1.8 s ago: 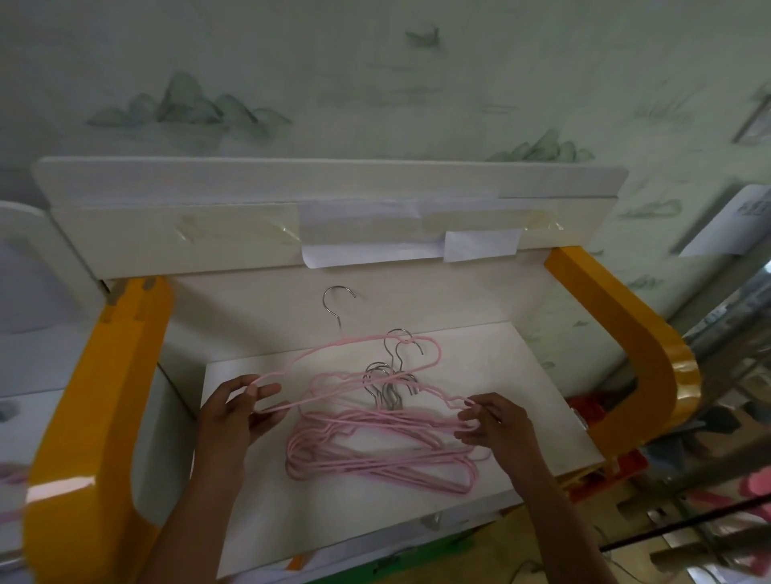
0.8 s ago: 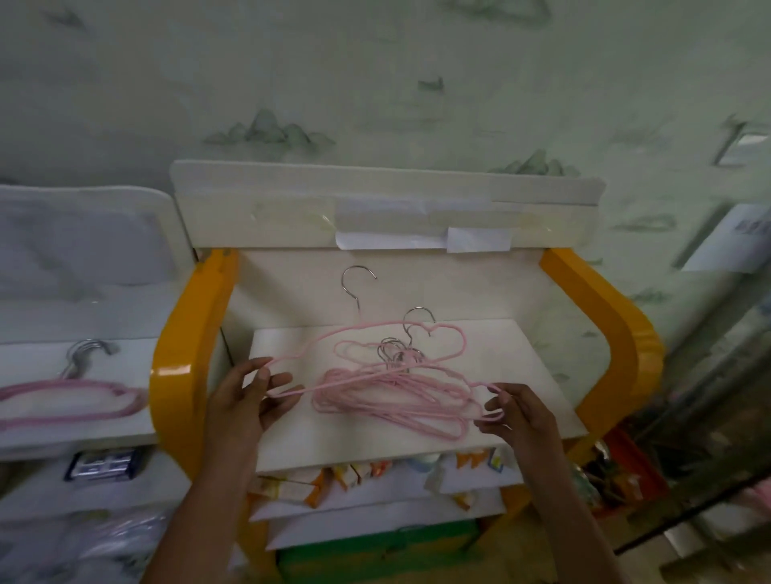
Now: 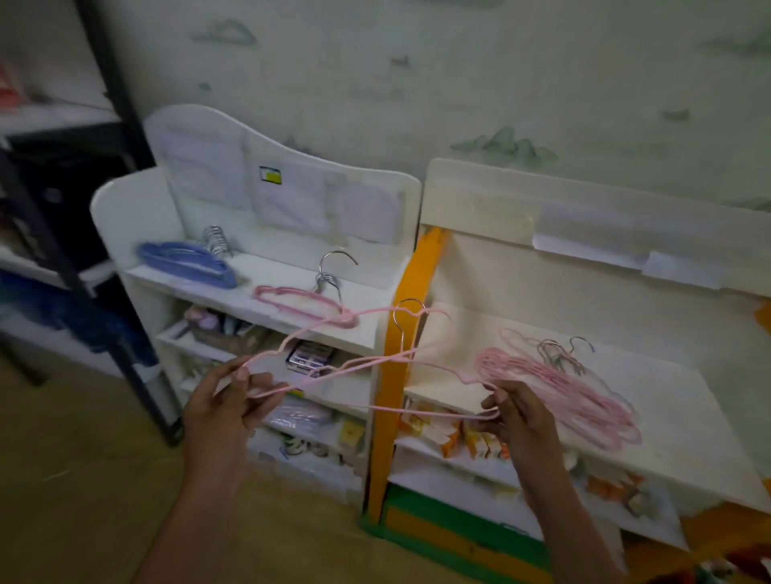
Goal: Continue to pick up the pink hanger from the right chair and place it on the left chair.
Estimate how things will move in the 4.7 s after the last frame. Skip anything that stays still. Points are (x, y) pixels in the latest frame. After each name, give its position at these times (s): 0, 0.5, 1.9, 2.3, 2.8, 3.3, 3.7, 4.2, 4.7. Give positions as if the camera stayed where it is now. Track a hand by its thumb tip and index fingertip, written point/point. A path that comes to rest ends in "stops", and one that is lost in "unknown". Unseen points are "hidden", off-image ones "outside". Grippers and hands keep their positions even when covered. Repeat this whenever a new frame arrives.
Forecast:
pink hanger with metal hook: (347, 341) (231, 318) (277, 264) (285, 273) (303, 304) (310, 312) (315, 318) (317, 323) (316, 324)
pink hanger with metal hook: (404, 388) (249, 346) (288, 289) (292, 294) (286, 287) hidden hidden hidden hidden
left hand: (243, 372)/(253, 365) (90, 339)/(106, 338) (200, 244)/(207, 245) (211, 248)/(217, 251) (241, 266)/(246, 266) (252, 279)/(253, 277) (256, 294)/(266, 286) (268, 285)/(276, 284) (271, 284)/(276, 287)
right hand: (498, 395)/(486, 391) (336, 351)/(330, 351) (346, 305)/(339, 301) (350, 310)/(347, 308) (350, 291)/(353, 290) (342, 294)/(345, 288) (337, 308)/(336, 299) (338, 316)/(337, 311) (336, 312)/(335, 309)

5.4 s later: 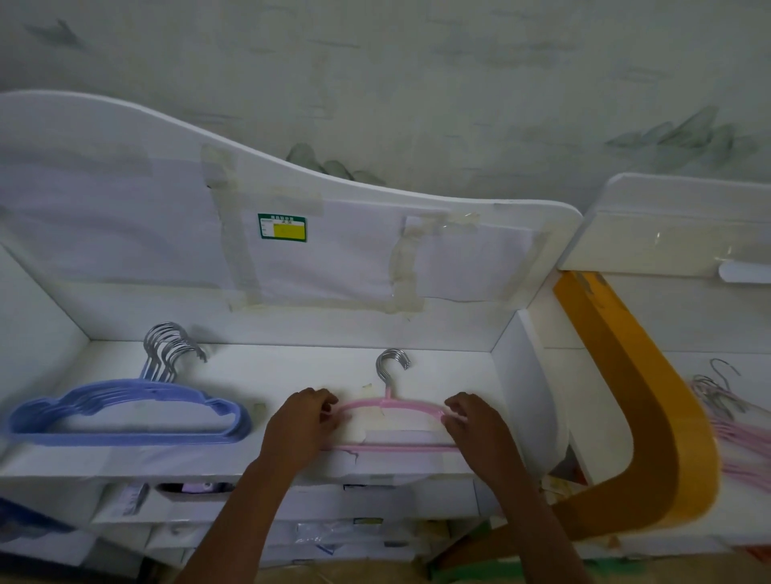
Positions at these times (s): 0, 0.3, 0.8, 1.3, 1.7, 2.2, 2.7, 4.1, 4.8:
pink hanger with metal hook: hidden hidden (752, 439) (752, 439) (752, 439) (752, 439) (752, 439) (732, 393) (751, 396)
pink hanger with metal hook: hidden hidden hidden hidden hidden hidden hidden outside (753, 453)
left hand: (340, 413)/(335, 405) (351, 431)/(347, 403) (484, 582)/(468, 525) outside outside outside (755, 441)/(730, 411) (675, 387)/(682, 385) (713, 420)/(702, 413)
right hand: (446, 420)/(447, 410) (468, 431)/(470, 411) (613, 582)/(621, 536) outside outside outside outside outside outside

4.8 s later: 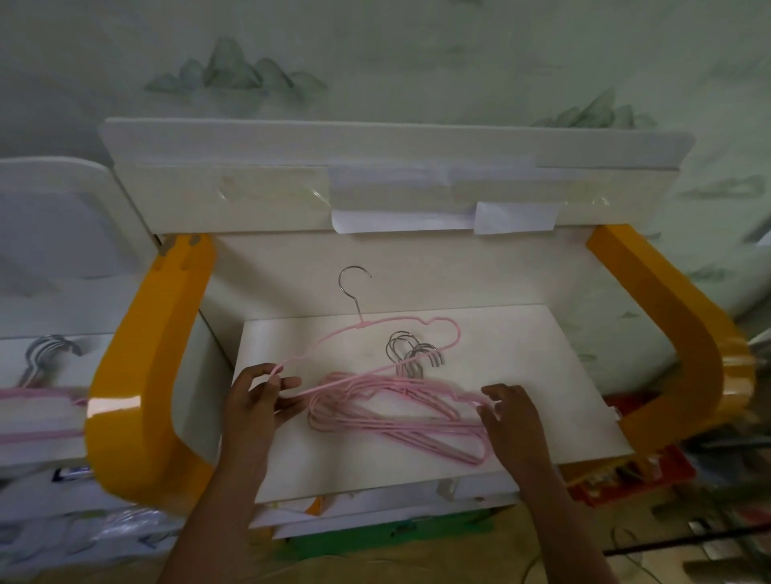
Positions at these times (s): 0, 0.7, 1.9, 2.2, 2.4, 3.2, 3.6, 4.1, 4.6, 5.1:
pink hanger with metal hook: (367, 349) (369, 343) outside outside outside outside outside outside outside outside
pink hanger with metal hook: (402, 406) (414, 393) outside outside outside outside outside outside outside hidden
left hand: (280, 378)/(284, 371) (275, 387)/(281, 380) outside unknown
right hand: (484, 408)/(483, 393) (496, 381)/(498, 381) outside outside outside (36, 420)/(27, 419) (54, 402)/(50, 401) (81, 402)/(73, 399) (85, 387)/(85, 384) (66, 387)/(70, 381)

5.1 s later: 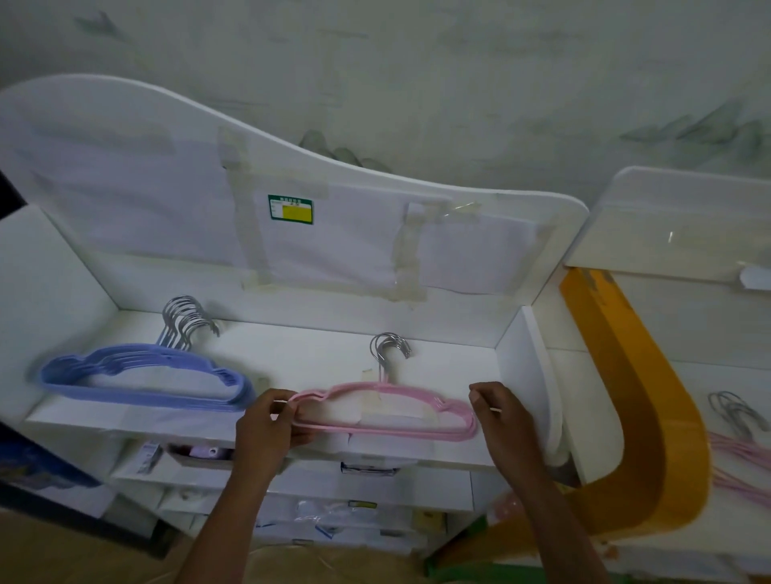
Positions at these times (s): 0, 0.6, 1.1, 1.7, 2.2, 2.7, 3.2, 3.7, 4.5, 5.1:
left hand: (293, 403)/(299, 403) (307, 407)/(315, 391) (309, 395)/(321, 390) (317, 384)/(325, 384) (324, 384)/(331, 379) (330, 397)/(333, 374) (466, 550)/(455, 507) outside outside (707, 467)/(689, 450)
right hand: (474, 396)/(470, 390) (455, 414)/(450, 398) (452, 409)/(447, 410) (460, 421)/(453, 418) (442, 399)/(449, 404) (463, 409)/(468, 391) (600, 551)/(600, 517) outside outside outside

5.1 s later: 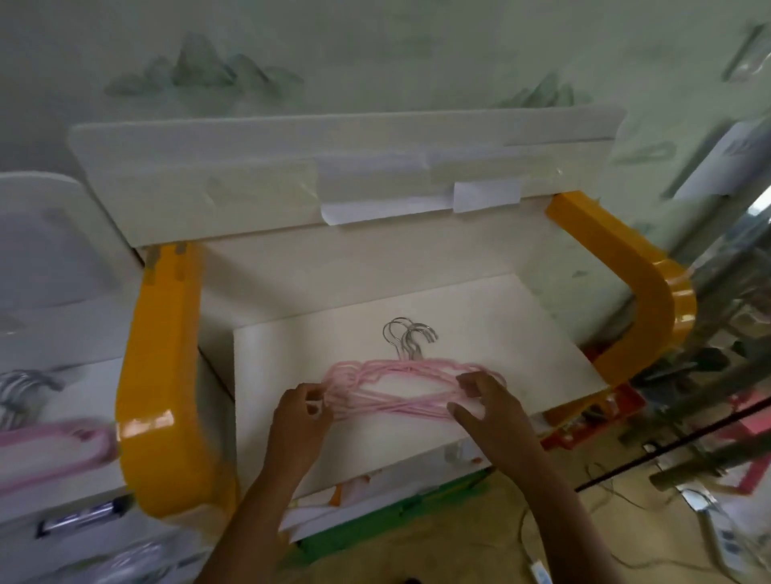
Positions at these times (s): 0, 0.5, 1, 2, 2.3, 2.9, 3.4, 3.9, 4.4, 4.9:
pink hanger with metal hook: (404, 389) (405, 388) (417, 381) (388, 336) (387, 336) (351, 376) outside hidden outside outside
pink hanger with metal hook: hidden hidden (423, 394) (409, 385) (419, 382) (370, 436) outside outside outside outside
left hand: (335, 404)/(325, 392) (330, 402)/(330, 400) (337, 397)/(345, 384) (312, 391)/(314, 375) (308, 391)/(308, 376) (231, 455)/(239, 434) outside unknown
right hand: (451, 405)/(456, 382) (471, 383)/(473, 363) (485, 361)/(485, 344) (478, 383)/(485, 368) (496, 353)/(491, 355) (466, 381)/(459, 385) (370, 532)/(360, 534) outside outside (35, 433)/(24, 438)

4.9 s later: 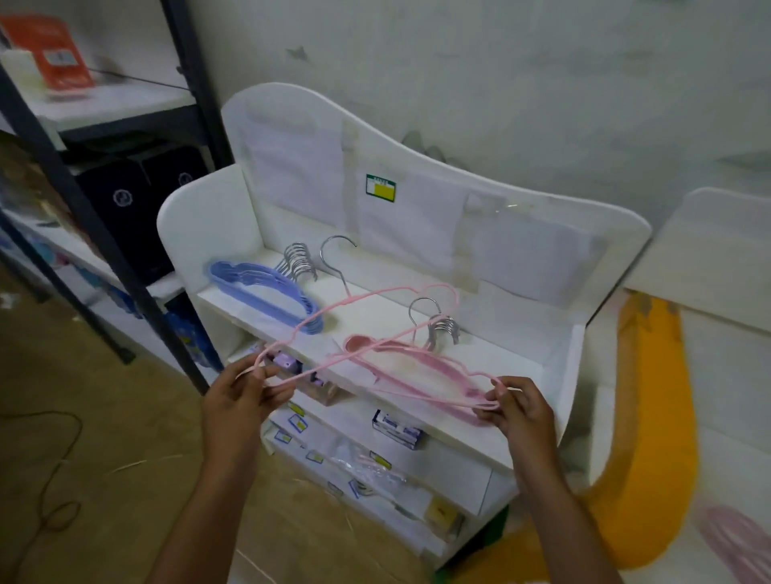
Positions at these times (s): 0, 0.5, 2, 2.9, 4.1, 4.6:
pink hanger with metal hook: (358, 328) (386, 297) (415, 363) (419, 371) stops
left hand: (259, 368)/(267, 359) (303, 309)/(309, 302) (350, 326)/(360, 324) (372, 337)/(380, 338) (380, 337)/(396, 336) (362, 331)/(362, 338)
right hand: (500, 387)/(495, 386) (494, 394)/(489, 392) (500, 392)/(503, 383) (478, 389)/(475, 382) (461, 372)/(466, 377) (482, 399)/(485, 402)

